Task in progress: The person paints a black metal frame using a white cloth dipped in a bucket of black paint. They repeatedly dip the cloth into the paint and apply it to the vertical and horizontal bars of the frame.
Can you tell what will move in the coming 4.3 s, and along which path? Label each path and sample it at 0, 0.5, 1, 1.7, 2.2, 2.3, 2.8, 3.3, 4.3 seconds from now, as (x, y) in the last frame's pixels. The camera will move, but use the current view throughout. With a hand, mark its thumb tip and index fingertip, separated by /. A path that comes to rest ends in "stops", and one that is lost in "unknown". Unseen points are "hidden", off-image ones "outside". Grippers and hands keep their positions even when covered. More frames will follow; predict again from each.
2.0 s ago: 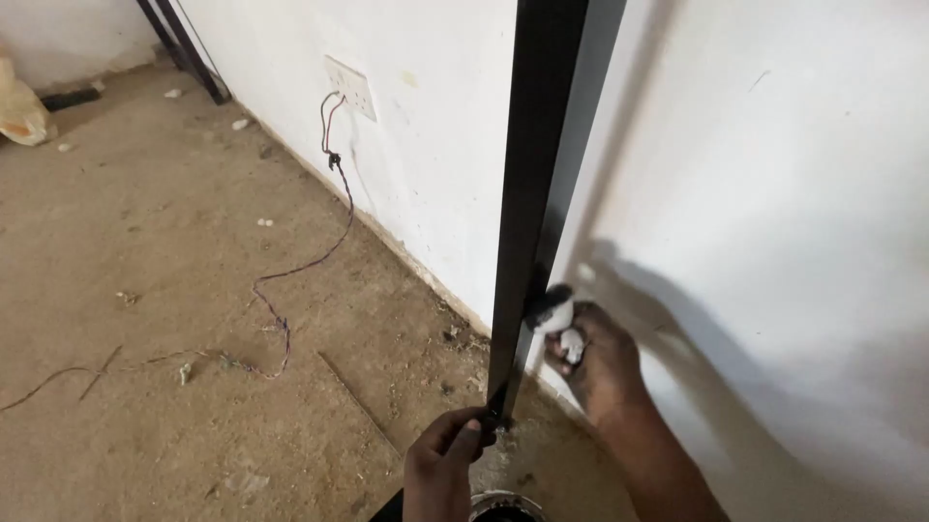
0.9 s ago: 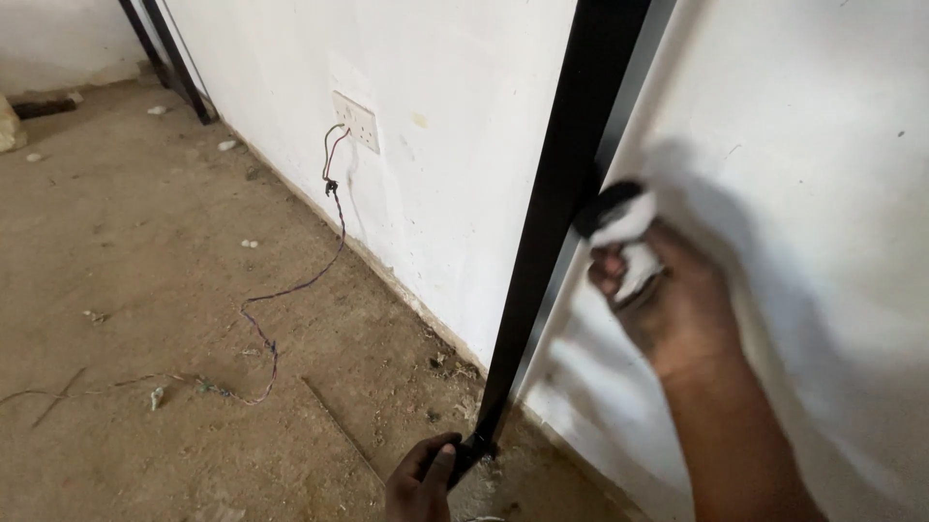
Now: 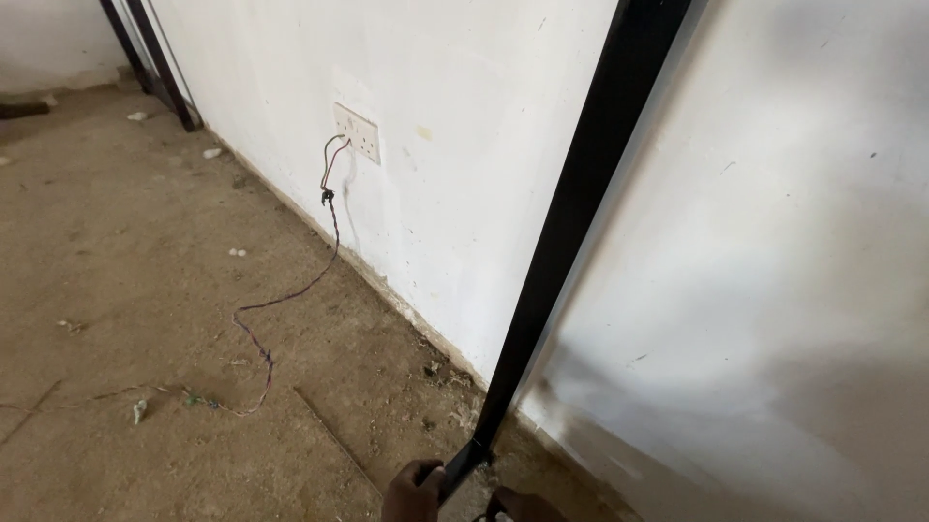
white cloth stained with black paint: (532, 473) outside outside outside outside outside outside outside outside
left hand: (440, 468)/(445, 467) (448, 496)/(455, 499) (425, 510)/(426, 517) outside outside outside outside outside outside

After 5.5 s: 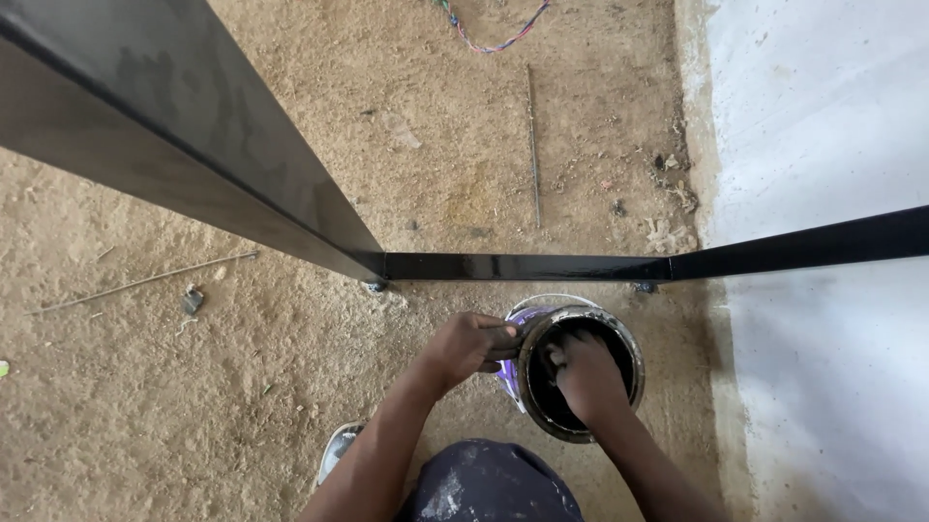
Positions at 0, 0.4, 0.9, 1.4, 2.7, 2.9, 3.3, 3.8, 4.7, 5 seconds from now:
white cloth stained with black paint: (556, 357) (553, 365) (558, 389) (559, 389) (572, 356) (492, 325) (393, 280) (392, 289) (334, 307) (425, 305)
left hand: (517, 332)/(519, 328) (517, 334)/(518, 330) (520, 334)/(520, 330) (516, 334)/(518, 329) (455, 342)/(467, 348) (380, 338)/(398, 335) (304, 333)/(324, 322) (267, 332)/(275, 316) (252, 360)/(246, 343) (362, 346)/(365, 340)
right hand: (564, 360)/(562, 355) (555, 355)/(551, 377) (563, 364)/(550, 365) (557, 364)/(543, 374) (580, 322)/(565, 346) (483, 325)/(476, 302) (399, 278)/(386, 264) (390, 300)/(395, 287) (337, 317)/(347, 320) (420, 317)/(416, 304)

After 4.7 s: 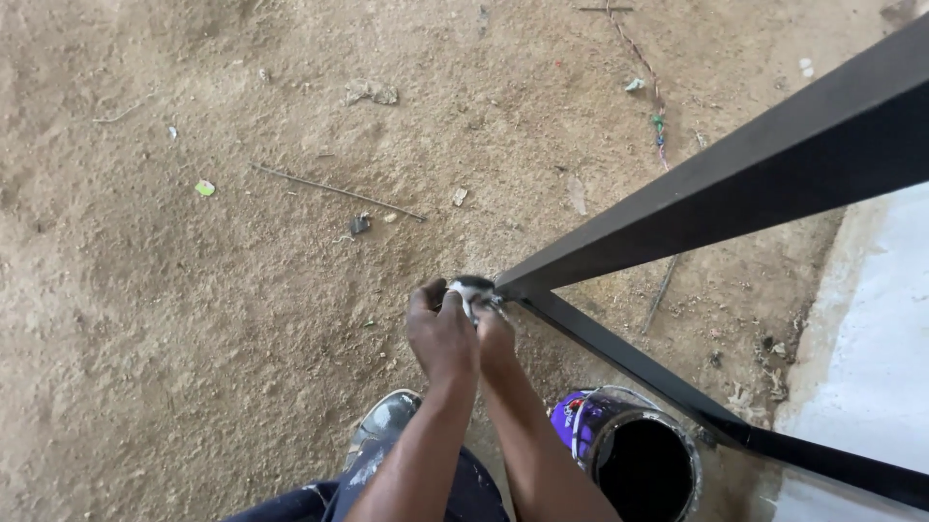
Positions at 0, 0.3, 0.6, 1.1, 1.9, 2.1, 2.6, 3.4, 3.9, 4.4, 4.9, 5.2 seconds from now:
white cloth stained with black paint: (473, 293) (564, 335) (588, 278) (676, 352) (572, 286) (703, 241) (603, 301) (621, 304) hidden (651, 326) (722, 238) (500, 324)
left hand: (457, 297)/(449, 282) (500, 336)/(497, 333) (542, 355)/(543, 353) (555, 363)/(545, 370) (504, 321)/(496, 292) (509, 312)/(507, 283) (567, 277)/(575, 279) (621, 268)/(620, 277) (625, 266)/(638, 264) (438, 315)/(453, 295) (462, 212)/(485, 211) (445, 229)/(468, 228)
right hand: (475, 303)/(473, 309) (557, 342)/(554, 330) (616, 278)/(612, 266) (679, 348)/(693, 348) (587, 291)/(567, 283) (731, 223)/(687, 239) (623, 293)/(615, 297) (638, 300)/(623, 301) unknown

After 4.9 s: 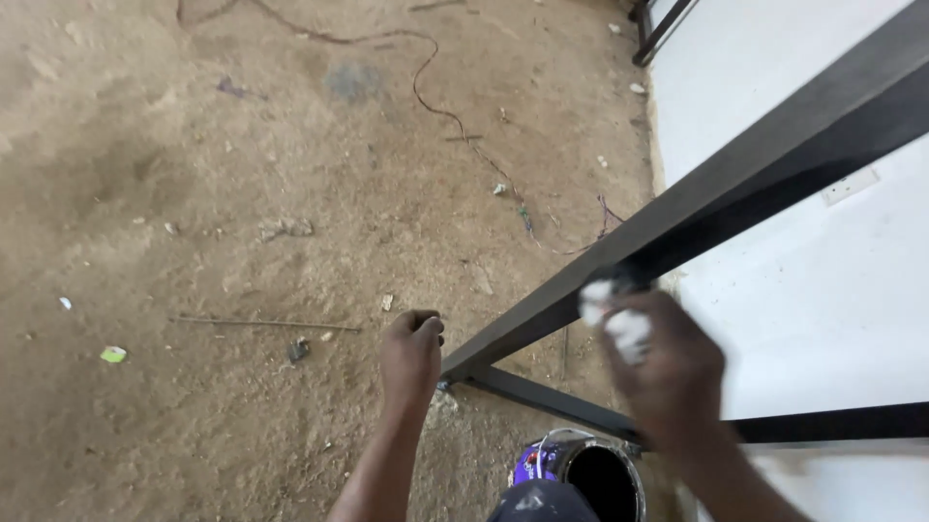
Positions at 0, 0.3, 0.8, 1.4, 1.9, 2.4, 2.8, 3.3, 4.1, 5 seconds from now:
white cloth stained with black paint: (614, 309) (464, 406) (466, 386) (626, 298) (909, 186) (521, 413) (600, 482) (586, 489) (596, 500) (601, 501)
left hand: (434, 323)/(447, 318) (428, 339)/(440, 334) (415, 381)/(424, 383) (449, 364)/(447, 379) (457, 347)/(445, 370) (438, 376)/(436, 390) (546, 447)/(558, 444) (540, 443)/(545, 433) (532, 453)/(533, 450) (551, 475)/(554, 472)
right hand: (600, 321)/(614, 312) (461, 411)/(469, 398) (473, 388)/(474, 377) (651, 307)/(634, 270) (907, 170)/outside (518, 416)/(525, 400) (597, 471)/(602, 461) (602, 493)/(596, 501) (599, 480)/(597, 491) (594, 476)/(597, 488)

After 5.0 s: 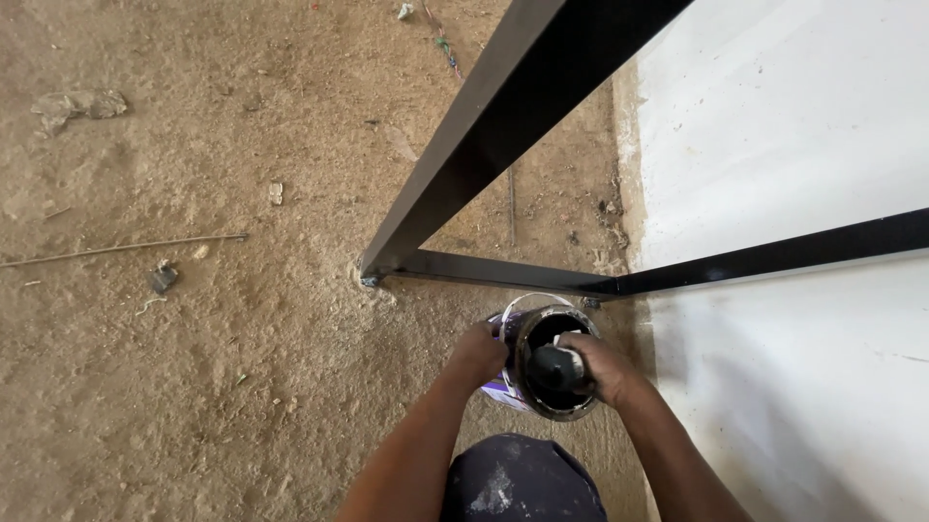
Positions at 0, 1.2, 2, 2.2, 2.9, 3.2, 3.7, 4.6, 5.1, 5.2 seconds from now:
white cloth stained with black paint: (557, 367) (513, 367) (410, 342) (384, 319) (390, 300) (389, 296) (422, 256) (486, 168) hidden hidden
purple bucket of black paint: (544, 361) (456, 385) (288, 395) stops
left hand: (502, 348)/(507, 342) (413, 346)/(417, 355) (252, 287)/(245, 263) (259, 263)/(275, 249) (212, 239)/(238, 226) (217, 230)/(245, 218) (248, 214)/(268, 202) (249, 162)/(290, 147) unknown
right hand: (548, 344)/(553, 353) (525, 344)/(499, 344) (399, 310)/(392, 309) (383, 298)/(376, 310) (393, 300)/(403, 298) (394, 289)/(399, 294) (436, 254)/(435, 249) (454, 203)/(472, 210) unknown

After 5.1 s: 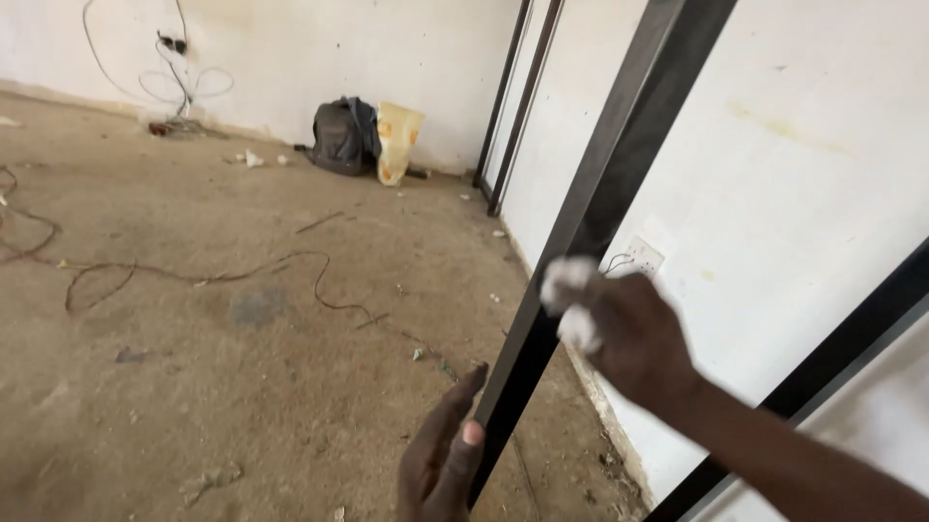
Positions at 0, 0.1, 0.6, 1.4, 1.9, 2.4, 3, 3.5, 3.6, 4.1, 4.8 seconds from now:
white cloth stained with black paint: (572, 299) (629, 187) (513, 370) outside (649, 317) (530, 467) (582, 442) outside outside outside outside
left hand: (474, 422)/(478, 370) (493, 421)/(492, 364) (538, 306)/(520, 257) outside (546, 207)/(513, 208) (410, 407)/(420, 394) (352, 516)/(374, 520) outside outside outside outside
right hand: (563, 304)/(551, 271) (636, 198)/(613, 170) (512, 363)/(503, 388) outside (684, 312)/(615, 320) (524, 472)/(524, 478) (607, 427)/(571, 403) outside outside outside outside

